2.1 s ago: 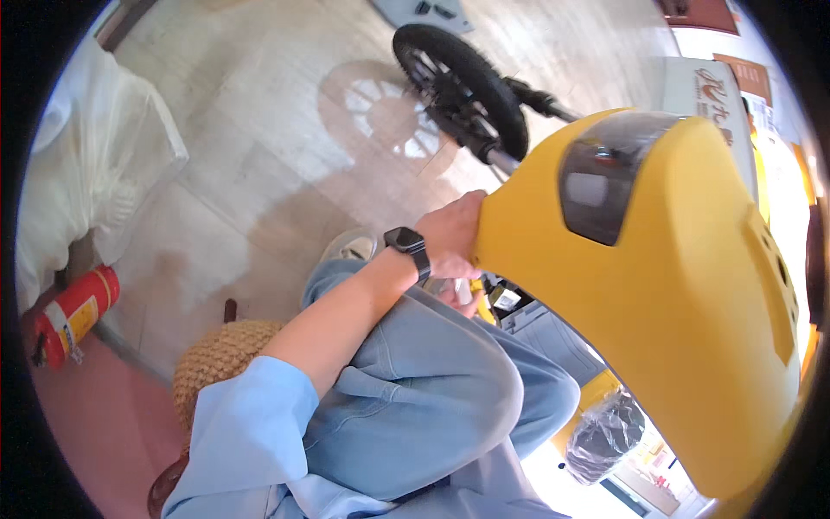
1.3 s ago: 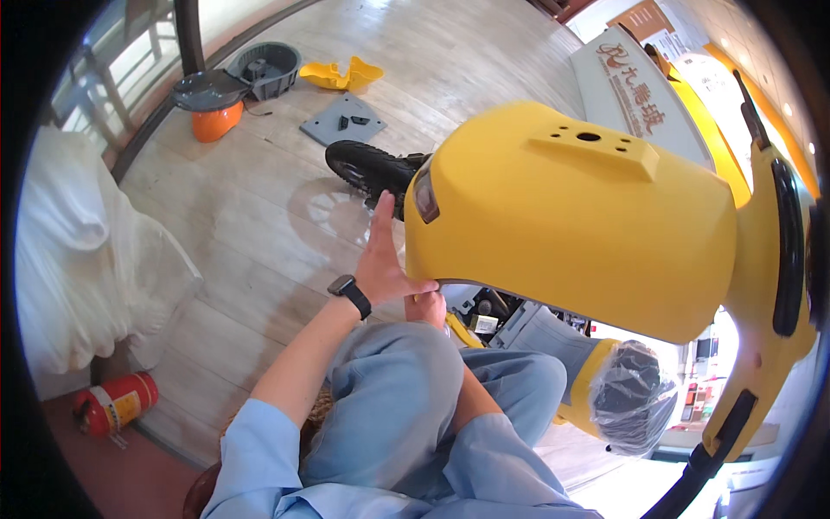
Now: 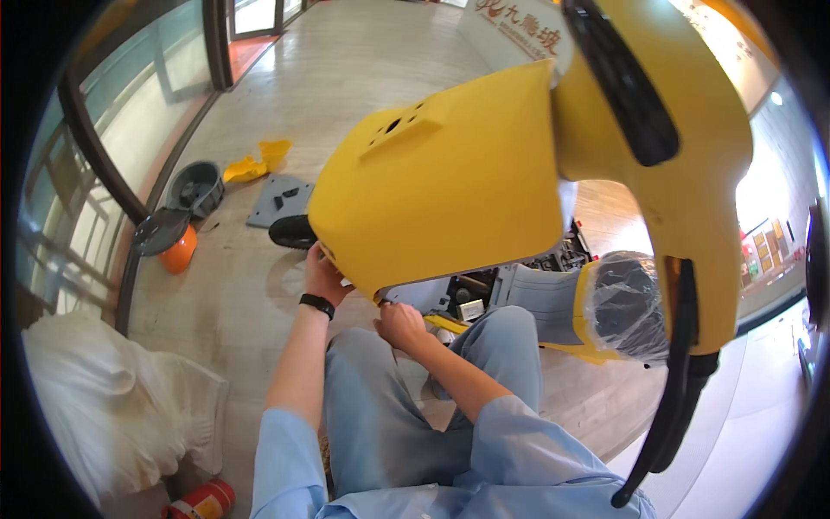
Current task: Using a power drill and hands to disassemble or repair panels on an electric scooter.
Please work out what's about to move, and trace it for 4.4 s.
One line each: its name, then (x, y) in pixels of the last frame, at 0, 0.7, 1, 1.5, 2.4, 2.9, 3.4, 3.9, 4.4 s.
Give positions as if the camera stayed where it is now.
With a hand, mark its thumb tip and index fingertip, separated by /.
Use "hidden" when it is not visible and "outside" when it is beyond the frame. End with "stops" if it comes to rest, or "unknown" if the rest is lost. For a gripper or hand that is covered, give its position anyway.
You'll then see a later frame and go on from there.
yellow scooter front panel: (434, 182) (408, 180) (409, 179) (409, 183) (394, 189) (462, 214) (454, 234) (419, 281) (384, 284)
left hand: (319, 245)/(346, 244) (312, 238)/(330, 241) (314, 236)/(332, 239) (313, 237)/(330, 241) (307, 229)/(334, 236) (327, 253)/(343, 253) (302, 325)/(303, 333) (316, 177)/(318, 188) (384, 187)/(379, 199)
right hand: (378, 319)/(390, 317) (366, 306)/(378, 293) (366, 294)/(378, 287) (370, 287)/(377, 289) (368, 301)/(381, 286) (384, 301)/(402, 295) (398, 315)/(398, 312) (395, 354)/(381, 346) (378, 378)/(367, 374)

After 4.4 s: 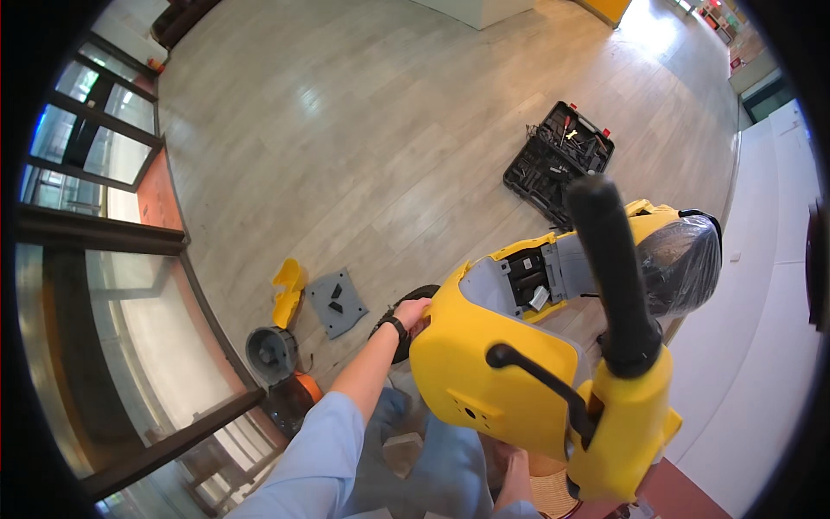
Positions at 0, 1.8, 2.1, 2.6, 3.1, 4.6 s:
yellow scooter front panel: (486, 370) (476, 365) (476, 364) (494, 378) (544, 394) (487, 411)
left hand: (429, 300)/(433, 309) (478, 299)/(481, 296) (481, 294)/(477, 293) (470, 289)/(464, 280) (478, 281)/(470, 289) (434, 302)/(421, 308)
right hand: (517, 413)/(509, 412) (525, 407)/(517, 402) (530, 412)/(521, 405) (517, 426)/(516, 422) (425, 289)/(445, 295) (427, 267)/(440, 274)

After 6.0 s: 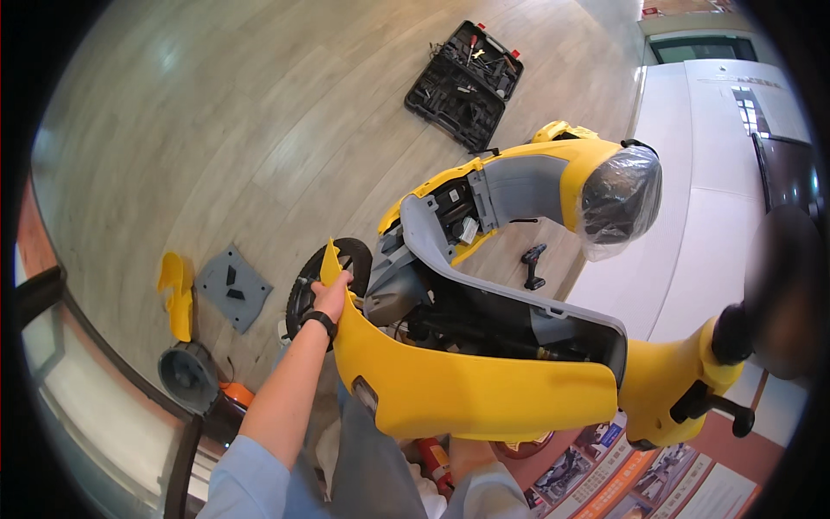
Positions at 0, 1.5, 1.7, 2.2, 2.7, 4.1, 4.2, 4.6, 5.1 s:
yellow scooter front panel: (460, 387) (434, 402) (422, 407) (339, 420) (314, 452) (293, 503) outside outside outside
left hand: (351, 276)/(331, 284) (623, 335)/(604, 298) (614, 364)/(592, 316) (486, 488)/(490, 425) outside/(417, 512) outside outside outside outside
right hand: (498, 371)/(482, 371) (402, 368)/(387, 381) (398, 369)/(375, 378) (350, 379)/(319, 368) (356, 393)/(336, 383) (386, 437)/(367, 431) (392, 439)/(388, 438) (339, 455)/(344, 444) (309, 441)/(308, 436)

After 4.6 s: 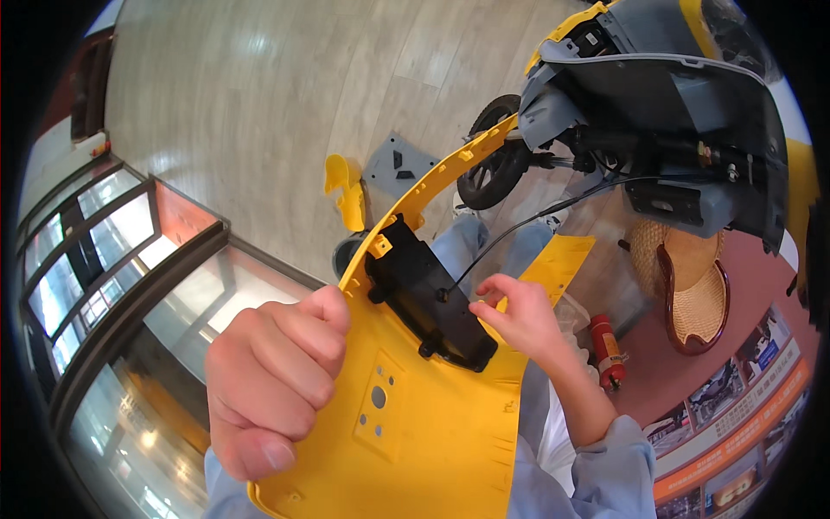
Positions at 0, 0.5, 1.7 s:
yellow scooter front panel: (409, 389) (391, 378) (410, 397)
left hand: (299, 451)/(268, 407) (336, 491)/(306, 447) outside/(289, 465)
right hand: (479, 307)/(489, 295) (451, 292)/(452, 288) (446, 300)/(448, 281)

